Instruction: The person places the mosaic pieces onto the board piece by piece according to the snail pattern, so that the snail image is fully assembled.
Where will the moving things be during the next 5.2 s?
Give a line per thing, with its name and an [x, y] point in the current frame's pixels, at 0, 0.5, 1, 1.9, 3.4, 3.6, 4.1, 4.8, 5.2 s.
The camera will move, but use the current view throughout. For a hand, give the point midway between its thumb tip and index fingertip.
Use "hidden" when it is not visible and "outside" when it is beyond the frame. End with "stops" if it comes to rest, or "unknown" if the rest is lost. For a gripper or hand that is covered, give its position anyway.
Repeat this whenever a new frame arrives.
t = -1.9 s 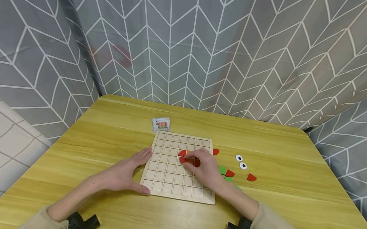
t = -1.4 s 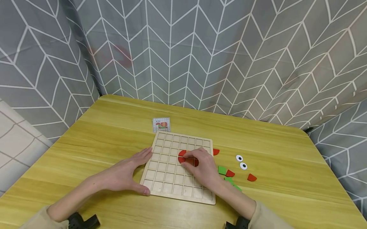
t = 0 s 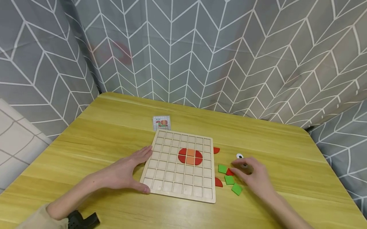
red quarter-circle tile: [230, 172] [229, 171] [226, 169] [227, 167] [218, 164] [211, 166] [201, 169] [198, 170] [198, 171]
right hand: [231, 168] [235, 172] [229, 171] [227, 169] [217, 167] [210, 169] [199, 172] [196, 173] [196, 173]

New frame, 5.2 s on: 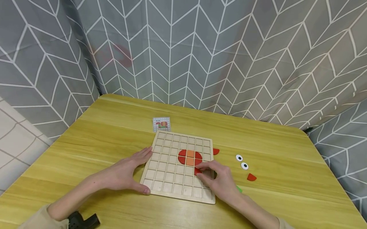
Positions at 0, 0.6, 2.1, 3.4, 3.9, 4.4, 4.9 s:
green square tile: [218, 169] [218, 169] [218, 169] [193, 170] [190, 170] stops
right hand: [196, 174] [223, 167] [221, 172] [195, 174] [191, 173] stops

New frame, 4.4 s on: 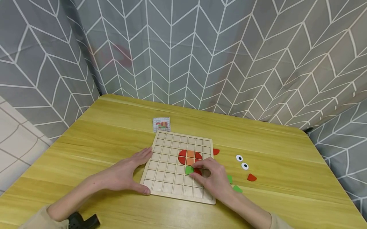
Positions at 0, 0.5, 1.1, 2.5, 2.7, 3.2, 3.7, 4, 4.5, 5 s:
green square tile: [230, 179] [230, 179] [230, 179] [228, 179] [228, 179] [227, 177] [212, 174] [198, 172] [184, 170] [181, 169]
right hand: [190, 173] [190, 174] [190, 174] [231, 182] [230, 182] [229, 182] [213, 178] [199, 176] [185, 173] [182, 172]

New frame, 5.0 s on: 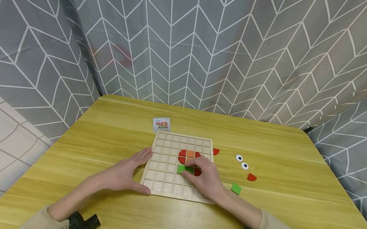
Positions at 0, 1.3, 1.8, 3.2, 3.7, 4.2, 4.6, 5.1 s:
red quarter-circle tile: [216, 151] [216, 151] [216, 151] [217, 157] [211, 162] [192, 169] [184, 169] [176, 168]
right hand: [182, 172] [193, 167] [220, 155] [218, 159] [212, 165] [193, 173] [183, 173] [175, 172]

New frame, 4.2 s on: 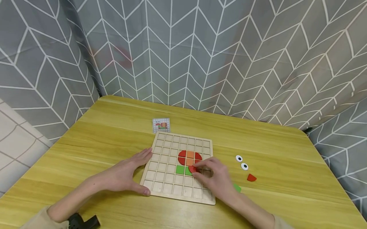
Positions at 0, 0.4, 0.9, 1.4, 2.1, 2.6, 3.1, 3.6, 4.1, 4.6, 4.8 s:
red quarter-circle tile: [192, 169] [184, 169] [176, 169] [172, 167] stops
green square tile: [237, 188] [237, 188] [237, 188] [237, 188] [237, 188] [236, 188] [235, 188] [236, 184] [235, 180] [209, 169] [197, 167]
right hand: [192, 173] [183, 174] [174, 173] [170, 171] [169, 170] [196, 173] [233, 187] [236, 188] [236, 184] [210, 173] [198, 171]

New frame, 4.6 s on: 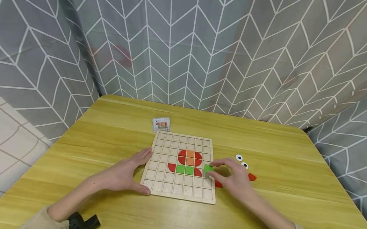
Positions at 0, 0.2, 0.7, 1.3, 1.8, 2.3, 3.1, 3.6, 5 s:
green square tile: [209, 169] [197, 166] [181, 162] [173, 159] stops
red quarter-circle tile: [218, 184] [218, 184] [218, 184] [218, 184] [218, 184] [218, 184] [218, 184] [218, 182] [194, 159]
right hand: [210, 172] [198, 170] [181, 165] [172, 161] [170, 161] [170, 161] [216, 174] [217, 185] [192, 162]

